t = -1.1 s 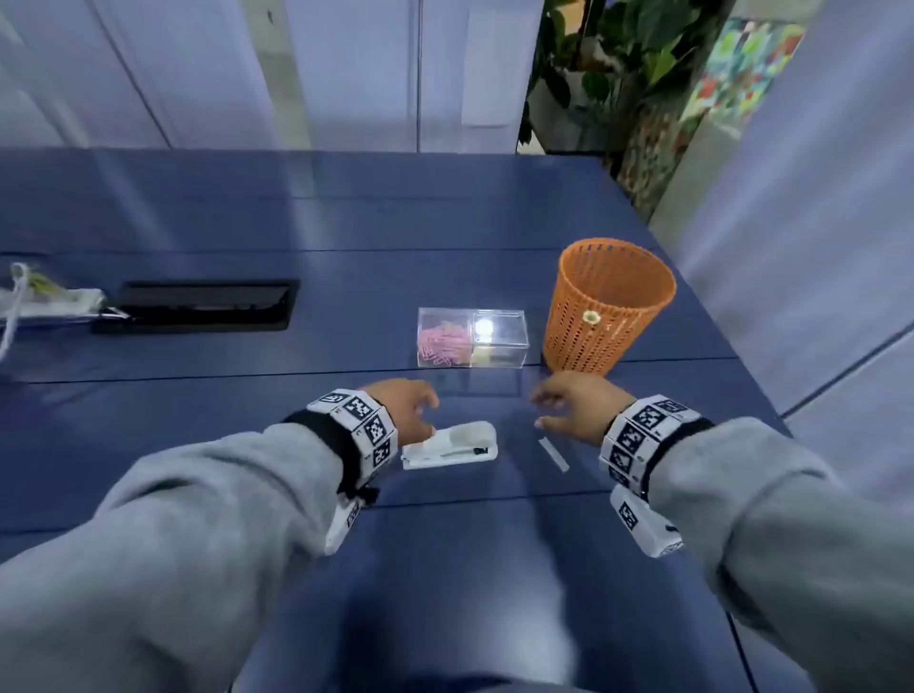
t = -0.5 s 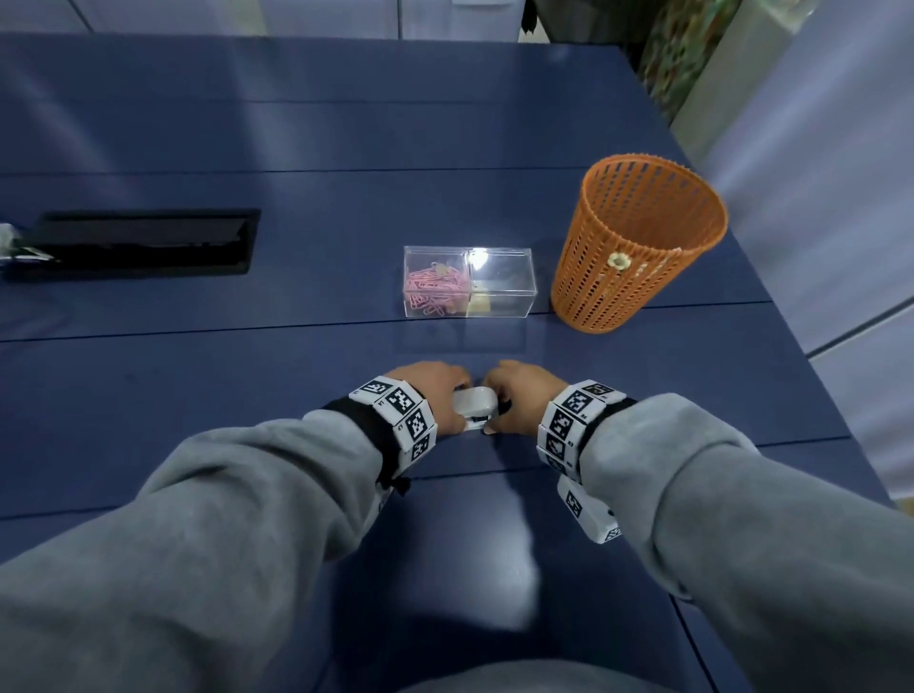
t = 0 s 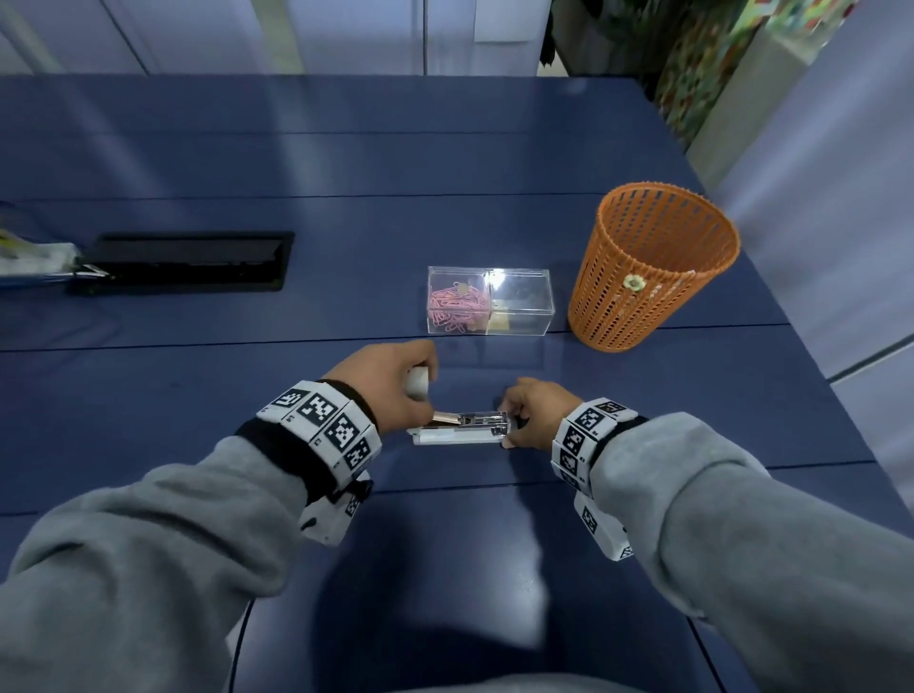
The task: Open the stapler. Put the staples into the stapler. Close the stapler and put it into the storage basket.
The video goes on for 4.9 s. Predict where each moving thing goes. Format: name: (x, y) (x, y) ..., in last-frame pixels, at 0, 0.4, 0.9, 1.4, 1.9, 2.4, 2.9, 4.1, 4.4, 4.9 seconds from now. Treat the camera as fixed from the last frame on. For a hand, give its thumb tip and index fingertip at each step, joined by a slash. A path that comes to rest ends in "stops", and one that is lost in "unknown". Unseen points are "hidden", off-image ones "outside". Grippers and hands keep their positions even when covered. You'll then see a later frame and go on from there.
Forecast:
white stapler: (457, 426) (431, 426) (456, 430) (464, 427) (462, 428) (461, 429) (456, 429) (431, 422) (447, 417) (486, 410)
silver strip of staples: hidden hidden hidden (576, 430) (565, 410) (502, 404) (477, 416) hidden hidden hidden
left hand: (425, 407)/(430, 386) (340, 427)/(337, 416) (422, 436)/(446, 406) (421, 432)/(446, 406) (421, 432)/(444, 407) (420, 434)/(445, 408) (420, 435)/(445, 409) (358, 424)/(358, 404) (409, 399)/(418, 355) (479, 421)/(479, 400)
right hand: (501, 442)/(503, 414) (501, 441)/(501, 413) (509, 437)/(503, 412) (573, 449)/(601, 431) (568, 413)/(569, 407) (497, 407)/(495, 394) (486, 415)/(483, 407) (500, 426)/(501, 415) (504, 425)/(504, 410) (505, 423)/(515, 410)

